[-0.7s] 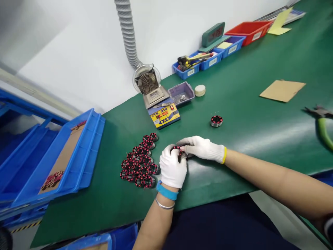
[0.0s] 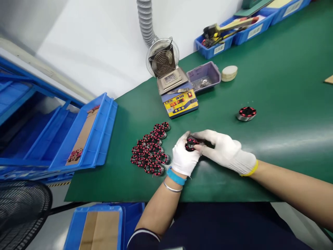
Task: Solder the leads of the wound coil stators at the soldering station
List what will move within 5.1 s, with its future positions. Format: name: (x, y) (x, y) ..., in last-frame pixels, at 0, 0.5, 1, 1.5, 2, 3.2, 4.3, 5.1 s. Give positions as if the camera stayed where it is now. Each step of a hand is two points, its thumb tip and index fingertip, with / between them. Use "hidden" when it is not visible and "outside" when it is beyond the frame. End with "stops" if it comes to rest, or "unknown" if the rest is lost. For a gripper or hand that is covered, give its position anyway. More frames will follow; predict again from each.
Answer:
red and black wound coil stator: (192, 144) (189, 146) (192, 144) (197, 138) (195, 139) (170, 62) hidden (173, 83)
left hand: (200, 145)/(190, 132) (200, 147)/(191, 135) (196, 149)/(189, 136) (192, 148)/(191, 153) (202, 144)/(196, 151) (220, 162)/(212, 155) (194, 143)/(178, 128) (205, 147)/(179, 129)
right hand: (193, 145)/(188, 136) (201, 137)/(199, 133) (197, 148)/(193, 134) (196, 140)/(197, 128) (195, 141)/(195, 128) (171, 69)/(180, 60) unknown

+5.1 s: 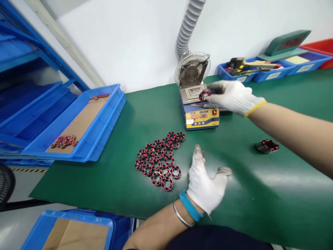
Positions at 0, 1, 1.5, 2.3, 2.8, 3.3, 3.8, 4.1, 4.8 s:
red and black wound coil stator: (205, 97) (198, 84) (201, 80) (287, 153) stops
red and black wound coil stator: (175, 144) (175, 144) (175, 144) (194, 156) (206, 165) (209, 164) (211, 167) (211, 168) (215, 163)
left hand: (228, 171)/(199, 144) (237, 179)/(210, 148) (225, 168)/(204, 145) (213, 171)/(201, 152) (208, 170)/(200, 153) (214, 167)/(204, 157) (213, 170)/(206, 158) (220, 172)/(208, 160) (214, 170)/(210, 154)
right hand: (204, 100)/(208, 89) (195, 84)/(201, 78) (200, 82)/(206, 74) (280, 144)/(275, 135) (217, 173)/(206, 153) (214, 161)/(206, 159) (215, 165)/(208, 162) (225, 164)/(220, 161) (215, 166)/(213, 151)

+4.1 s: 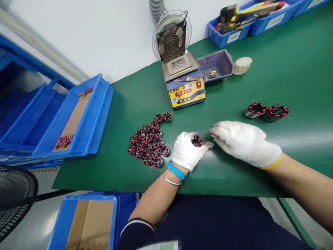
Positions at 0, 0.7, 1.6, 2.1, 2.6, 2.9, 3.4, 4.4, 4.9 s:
red and black wound coil stator: (197, 142) (200, 136) (207, 131) (204, 131) (207, 129) (203, 131) (186, 57) (177, 52) (180, 125)
left hand: (208, 144)/(197, 135) (201, 143)/(198, 130) (186, 133)/(184, 131) (196, 139)/(190, 145) (179, 131)/(181, 140) (201, 140)/(199, 145) (231, 162)/(218, 162) (219, 148)/(208, 137) (186, 130)/(180, 120)
right hand: (212, 136)/(209, 134) (202, 140)/(200, 125) (203, 129)/(201, 123) (203, 133)/(202, 121) (206, 133)/(205, 120) (204, 133)/(204, 121) (184, 58)/(197, 46) (178, 53)/(185, 39) unknown

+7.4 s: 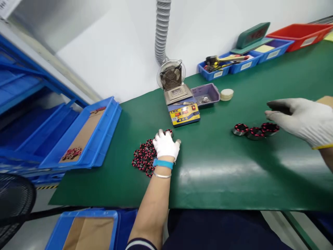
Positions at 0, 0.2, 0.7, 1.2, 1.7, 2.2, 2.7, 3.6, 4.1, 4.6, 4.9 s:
red and black wound coil stator: (169, 133) (175, 137) (193, 148) (200, 144) (199, 145) (199, 146) (190, 121) (177, 85) (181, 140) (183, 97) (179, 83)
left hand: (178, 141)/(170, 135) (179, 139)/(176, 136) (198, 152)/(188, 136) (196, 156)/(198, 159) (194, 145)/(191, 153) (199, 148)/(194, 158) (227, 174)/(216, 170) (211, 158)/(204, 148) (188, 146)/(177, 136) (211, 157)/(187, 136) (214, 160)/(192, 138)
right hand: (260, 115)/(259, 108) (204, 142)/(200, 134) (195, 149)/(191, 141) (199, 149)/(201, 138) stops

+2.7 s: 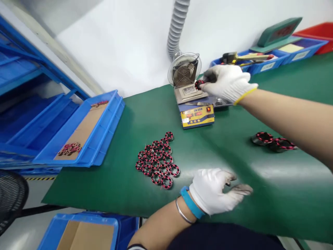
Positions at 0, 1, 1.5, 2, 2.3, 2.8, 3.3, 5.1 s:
red and black wound coil stator: (208, 125) (193, 82) (195, 146) (198, 96) (193, 80) (191, 85) (192, 84) hidden
left hand: (252, 191)/(235, 184) (231, 169)/(220, 156) (201, 152)/(188, 139) (229, 168)/(201, 141) (234, 172)/(210, 144) (235, 172)/(211, 145) (234, 172)/(211, 145) (219, 170)/(206, 148)

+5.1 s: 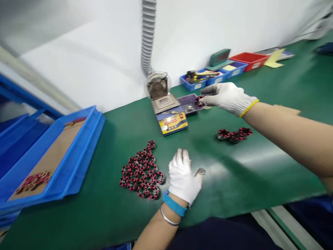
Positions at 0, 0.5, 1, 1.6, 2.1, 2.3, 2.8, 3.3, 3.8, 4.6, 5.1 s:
red and black wound coil stator: hidden (269, 126) (262, 133) (262, 133) (262, 133) (262, 133) (262, 133) (262, 133) (262, 133) (262, 133) hidden
red and black wound coil stator: (160, 178) (163, 179) (166, 179) (186, 158) (188, 160) (189, 159) (185, 156) (188, 153) (188, 153) (187, 154) (170, 93)
left hand: (198, 170)/(185, 151) (187, 171)/(174, 160) (168, 174)/(166, 176) (192, 165)/(181, 153) (194, 166)/(187, 157) (198, 167)/(186, 150) (187, 162)/(188, 157) (184, 155)/(182, 160) (182, 155)/(180, 160) (168, 160)/(173, 167) (213, 178)/(203, 170)

